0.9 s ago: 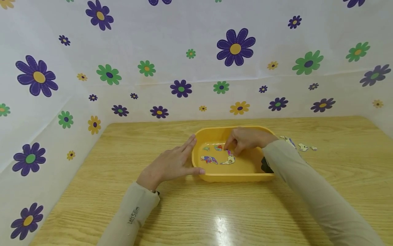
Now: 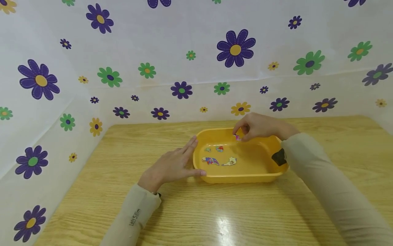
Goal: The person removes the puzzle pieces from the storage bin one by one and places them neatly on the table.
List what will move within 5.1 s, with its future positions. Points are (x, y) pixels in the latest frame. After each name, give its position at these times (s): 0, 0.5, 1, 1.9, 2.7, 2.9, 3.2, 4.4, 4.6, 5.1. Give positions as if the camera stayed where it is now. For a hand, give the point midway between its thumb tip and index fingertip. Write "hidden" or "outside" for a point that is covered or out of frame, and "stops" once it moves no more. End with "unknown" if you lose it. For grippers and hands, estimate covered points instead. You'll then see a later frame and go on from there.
small pink and purple puzzle piece: (238, 137) (253, 130) (270, 130) (305, 136) (322, 144) (324, 146) (326, 148) hidden hidden hidden
right hand: (237, 138) (251, 132) (266, 132) (301, 136) (316, 144) (319, 145) (323, 146) (273, 124) (263, 125) (244, 129)

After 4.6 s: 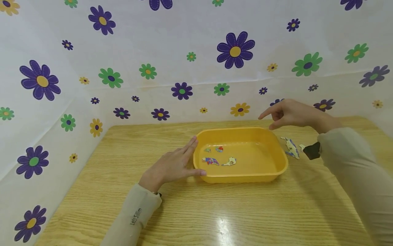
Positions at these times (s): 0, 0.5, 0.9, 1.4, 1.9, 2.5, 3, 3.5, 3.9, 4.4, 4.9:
red and light blue puzzle piece: (220, 149) (220, 149) (220, 149) (220, 149) (220, 149) (219, 148) (222, 150) (220, 144) (229, 132) (244, 122) (256, 122)
right hand: (263, 125) (243, 130) (232, 134) (223, 142) (220, 148) (220, 149) (221, 151) (221, 144) (228, 132) (241, 124) (254, 124)

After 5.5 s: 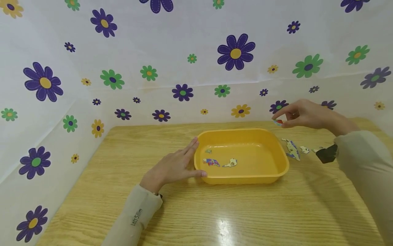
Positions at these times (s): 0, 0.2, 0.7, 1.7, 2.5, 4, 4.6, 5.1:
red and light blue puzzle piece: (278, 122) (285, 122) (306, 128) (328, 140) (337, 148) hidden (337, 151) (337, 151)
right hand: (275, 124) (283, 124) (302, 130) (321, 141) (331, 146) (261, 128) (234, 131) (220, 138)

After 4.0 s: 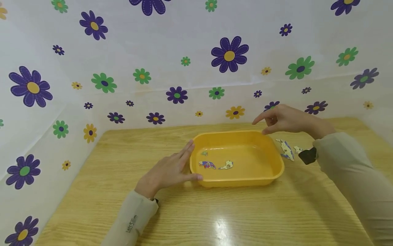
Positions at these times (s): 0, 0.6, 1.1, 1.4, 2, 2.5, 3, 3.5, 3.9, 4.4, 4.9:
small green puzzle piece: (204, 153) (204, 153) (204, 153) (204, 153) (204, 153) (206, 153) (206, 154) (206, 154) (207, 154) (216, 146) (228, 138)
right hand: (255, 129) (229, 133) (215, 141) (213, 145) (208, 152) (208, 153) (208, 154) (208, 154) (209, 154) (217, 145) (228, 138)

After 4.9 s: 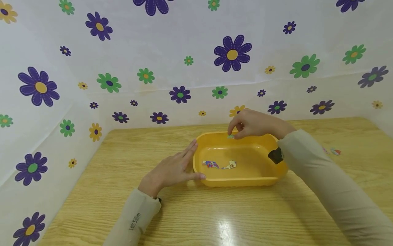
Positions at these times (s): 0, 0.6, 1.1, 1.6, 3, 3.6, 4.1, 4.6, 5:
small green puzzle piece: (231, 137) (245, 133) (264, 130) (293, 129) hidden hidden (344, 151) stops
right hand: (231, 137) (245, 135) (263, 132) (290, 131) unknown

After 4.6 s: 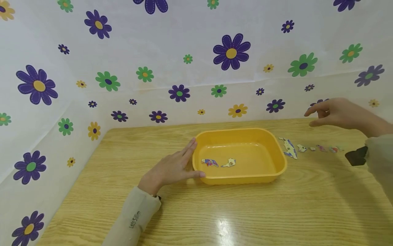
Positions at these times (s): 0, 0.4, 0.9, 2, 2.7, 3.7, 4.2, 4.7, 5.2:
long purple and pink puzzle piece: (210, 163) (210, 163) (210, 163) (210, 163) (210, 163) (210, 161) (210, 159) (215, 143) (225, 137)
right hand: (304, 122) (278, 118) (251, 120) (216, 143) (212, 157) (211, 162) (211, 159) (214, 145) (224, 138)

